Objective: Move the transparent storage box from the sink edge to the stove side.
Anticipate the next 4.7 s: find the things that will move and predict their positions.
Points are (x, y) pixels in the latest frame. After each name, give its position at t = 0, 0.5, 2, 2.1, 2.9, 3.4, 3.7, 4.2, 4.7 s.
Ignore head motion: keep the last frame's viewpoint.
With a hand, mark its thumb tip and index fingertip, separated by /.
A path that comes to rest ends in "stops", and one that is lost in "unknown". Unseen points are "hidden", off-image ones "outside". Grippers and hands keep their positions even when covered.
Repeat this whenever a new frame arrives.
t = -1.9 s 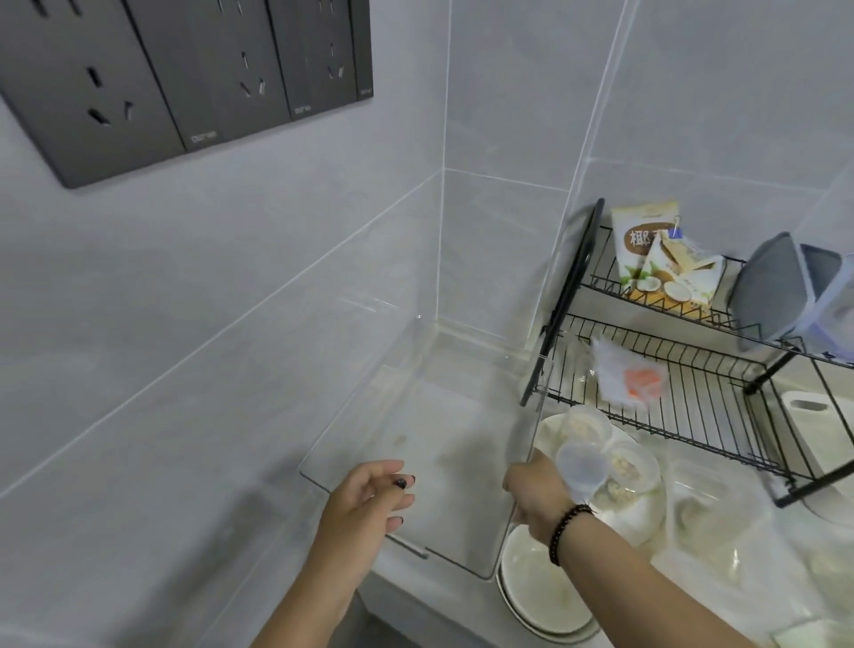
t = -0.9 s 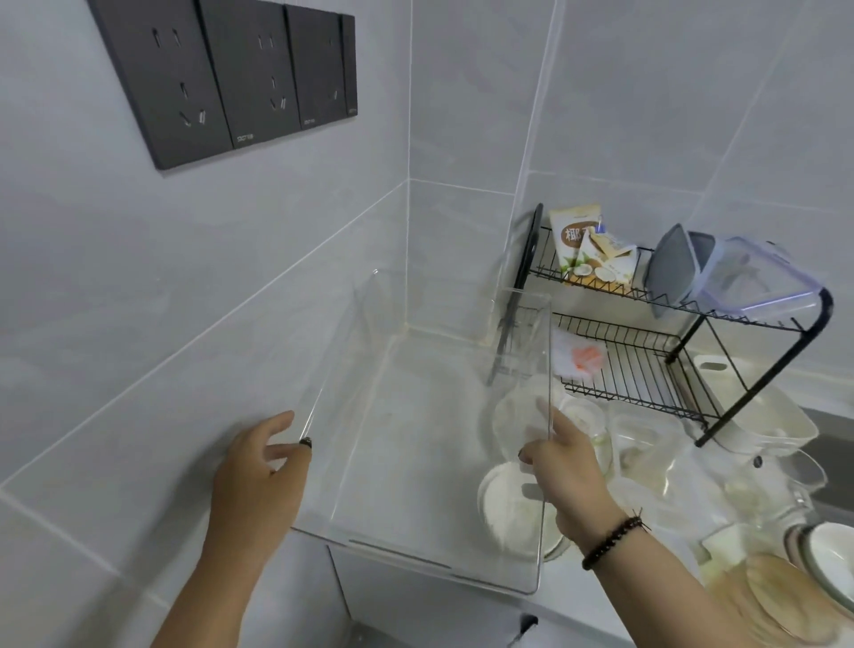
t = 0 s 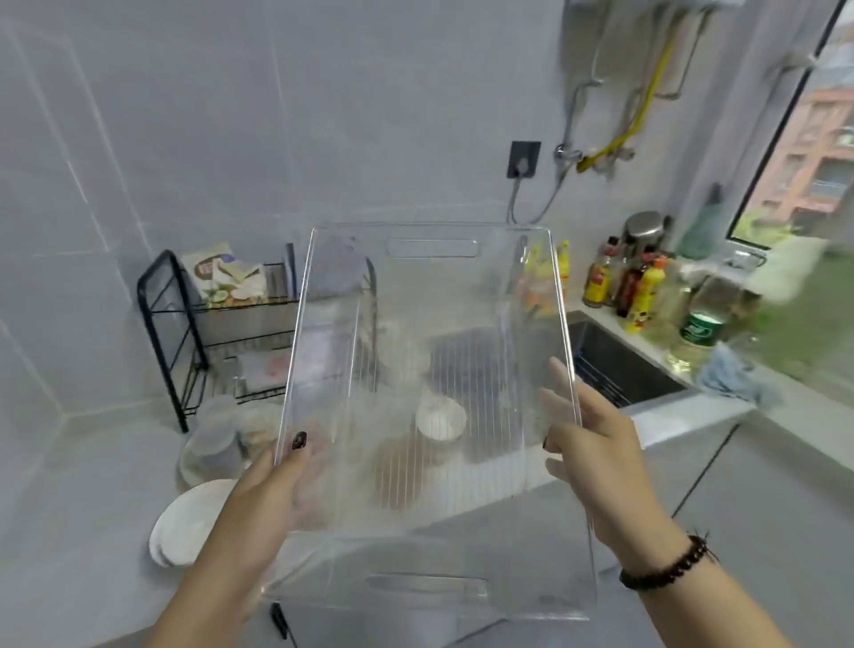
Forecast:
transparent storage box: (434, 421) (673, 439) outside outside hidden hidden hidden hidden hidden
left hand: (308, 441)/(315, 422) (544, 409)/(554, 407) outside outside outside unknown
right hand: (550, 438)/(537, 360) (816, 523)/(837, 439) unknown

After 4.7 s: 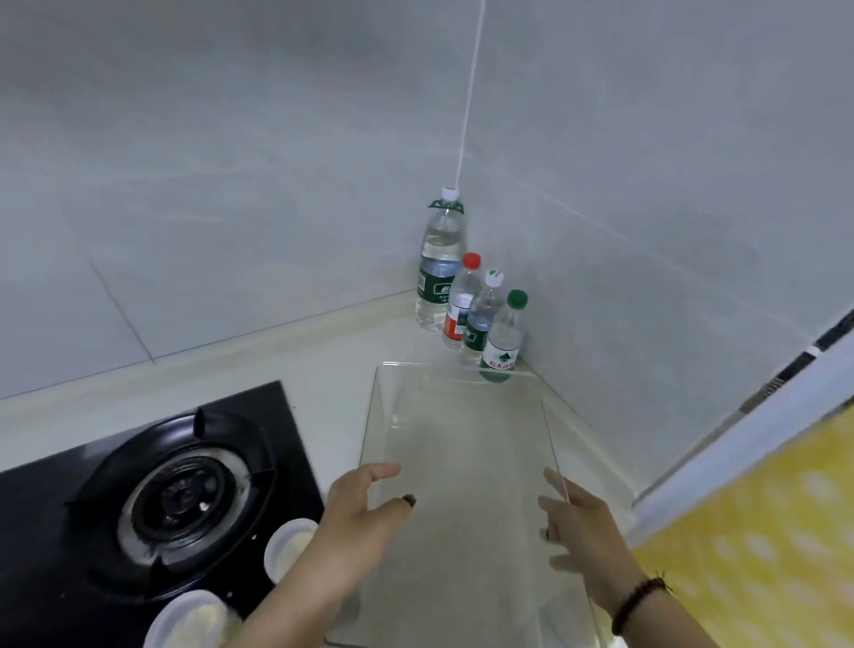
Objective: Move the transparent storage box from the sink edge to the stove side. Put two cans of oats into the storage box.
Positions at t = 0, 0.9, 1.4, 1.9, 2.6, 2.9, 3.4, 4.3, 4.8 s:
transparent storage box: (460, 508) (426, 402) (406, 358) (400, 344) stops
clear lidded jar of oats: (191, 625) (191, 625) (191, 625) (191, 625) (191, 625) (191, 625) (191, 625) (218, 506) (337, 350)
clear lidded jar of oats: (290, 550) (290, 550) (290, 550) (290, 550) (290, 550) (290, 550) (290, 550) (299, 487) (408, 334)
left hand: (406, 492)/(401, 459) (360, 459)/(360, 402) (354, 405)/(347, 359) (350, 386)/(345, 344) (358, 370)/(348, 344) (348, 386)/(338, 367) (202, 529)/(192, 497) (262, 510)/(206, 475) (360, 346)/(316, 311)
right hand: (548, 506)/(542, 468) (474, 407)/(468, 393) (441, 376)/(442, 380) (437, 354)/(433, 354) (438, 353)/(438, 358) (421, 366)/(420, 376) (275, 475)/(262, 484) (290, 492)/(267, 440) (402, 333)/(401, 298)

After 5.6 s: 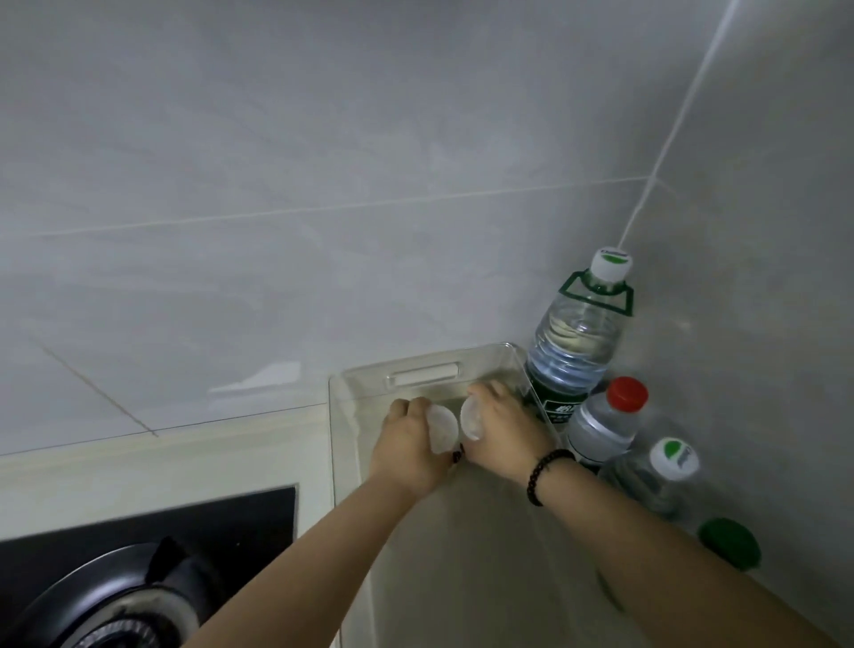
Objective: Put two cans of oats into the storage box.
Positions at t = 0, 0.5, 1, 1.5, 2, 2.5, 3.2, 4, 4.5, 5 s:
clear lidded jar of oats: (439, 432) (440, 412) (440, 413) (432, 415) (432, 415) (432, 415) (432, 415) hidden hidden hidden
left hand: (459, 450)/(430, 402) (457, 424)/(421, 383) (449, 439)/(421, 387) (428, 459)/(411, 407) (430, 598)/(411, 534) outside unknown
right hand: (468, 437)/(466, 394) (481, 423)/(468, 391) (493, 427)/(478, 404) (490, 460)/(491, 430) (473, 590)/(465, 551) outside unknown

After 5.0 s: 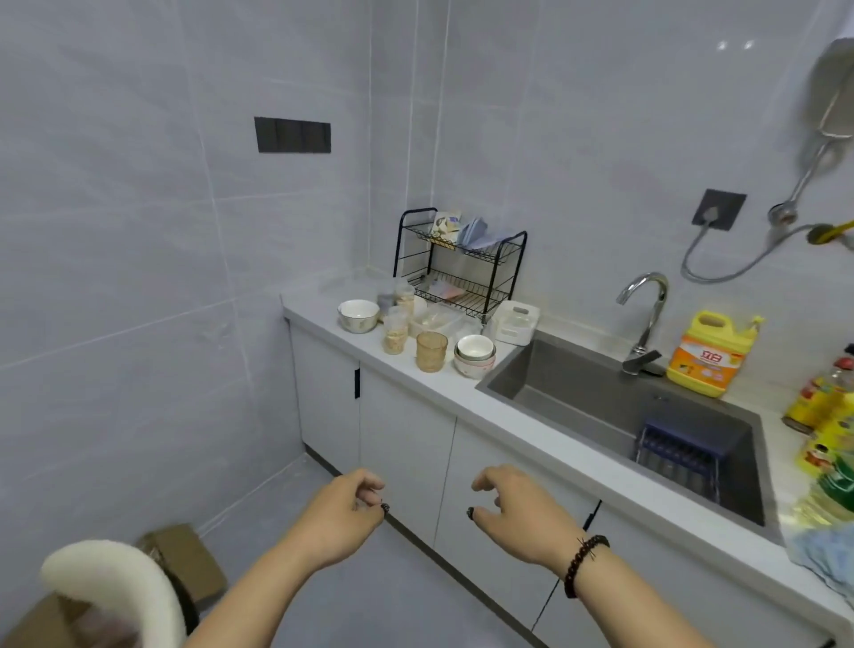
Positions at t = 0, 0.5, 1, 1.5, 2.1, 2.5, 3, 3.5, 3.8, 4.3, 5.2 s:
clear lidded jar of oats: (395, 334) (395, 334) (395, 334) (395, 334) (394, 333) (404, 330) (452, 308) (552, 395) (604, 506) outside hidden
clear lidded jar of oats: hidden (399, 317) (399, 317) (399, 317) (403, 315) (402, 313) (438, 272) (523, 344) (589, 413) (791, 567) hidden
left hand: (378, 507)/(385, 489) (340, 389)/(345, 379) (368, 328)/(370, 322) (382, 301)/(385, 296) (399, 314)/(415, 310) (398, 316)/(415, 307) (440, 269)/(445, 261) (536, 319)/(551, 345) (613, 383)/(626, 425) (853, 536)/outside unknown
right hand: (469, 501)/(469, 478) (384, 378)/(389, 370) (399, 320)/(400, 317) (388, 315)/(396, 308) (385, 324)/(399, 311) (393, 315)/(417, 310) (442, 287)/(470, 292) (570, 358)/(556, 355) (633, 458)/(625, 455) outside unknown

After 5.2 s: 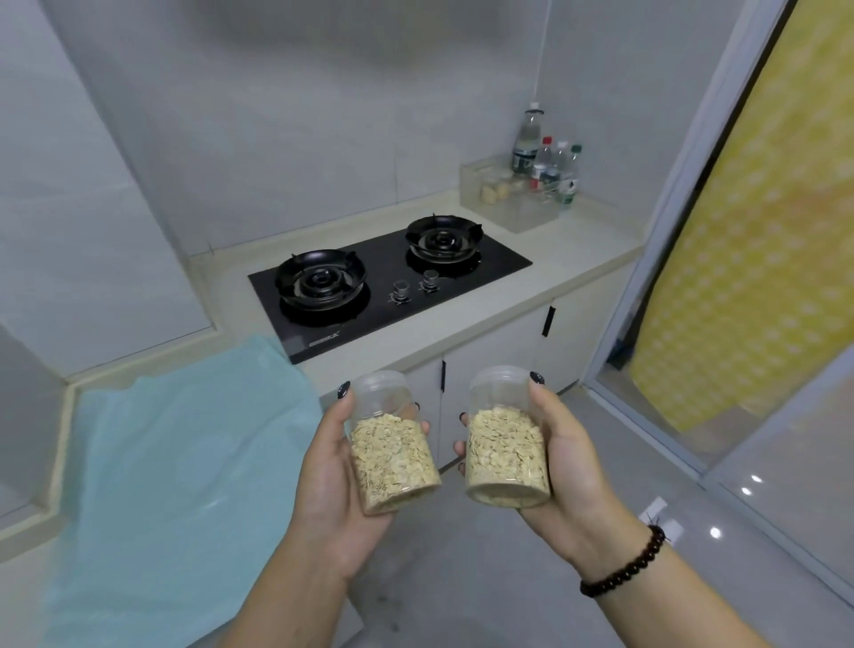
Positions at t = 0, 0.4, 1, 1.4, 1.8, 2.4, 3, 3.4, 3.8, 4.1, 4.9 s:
clear lidded jar of oats: (504, 438) (612, 331) (606, 226) (613, 195) (631, 168) (571, 156) (500, 171) (475, 183) (476, 191) stops
clear lidded jar of oats: (390, 444) (522, 340) (541, 229) (561, 195) (578, 178) (525, 168) (499, 169) (502, 163) (499, 169) (504, 166) (514, 183)
left hand: (358, 389)/(406, 401) (506, 291)/(537, 306) (537, 192)/(551, 207) (558, 163)/(572, 176) (576, 149)/(584, 160) (525, 139)/(525, 155) (490, 150)/(496, 156) (493, 147)/(500, 151) (491, 150)/(496, 156) (497, 148)/(504, 152) (511, 169)/(502, 159)
right hand: (520, 381)/(473, 405) (631, 282)/(585, 304) (616, 187)/(589, 211) (620, 163)/(599, 180) (633, 140)/(621, 153) (569, 130)/(565, 144) (497, 165)/(498, 160) (479, 185)/(475, 176) (482, 189)/(475, 178) (504, 163)/(500, 160) (519, 177)/(514, 173)

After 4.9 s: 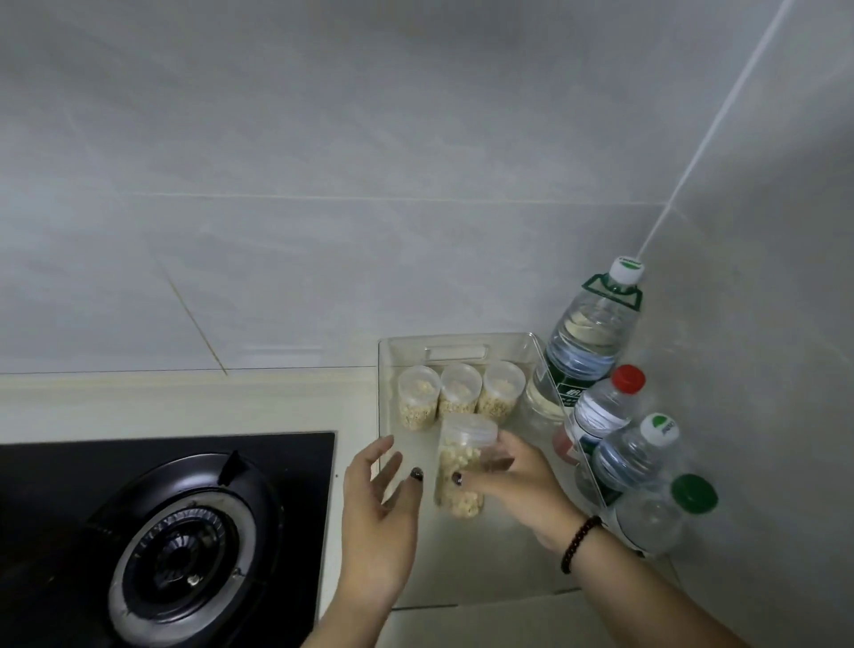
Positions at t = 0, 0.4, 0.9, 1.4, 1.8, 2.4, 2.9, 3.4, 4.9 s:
clear lidded jar of oats: (466, 464) (497, 420) (509, 422) (509, 422) (509, 422) (509, 422) hidden hidden hidden
left hand: (417, 475)/(399, 437) (410, 478)/(371, 434) (421, 481)/(373, 434) (406, 480)/(370, 442) (376, 564)/(353, 516) outside unknown
right hand: (459, 481)/(470, 441) (483, 440)/(511, 418) (486, 447)/(493, 462) (484, 458)/(478, 467) (479, 522)/(467, 515) outside unknown

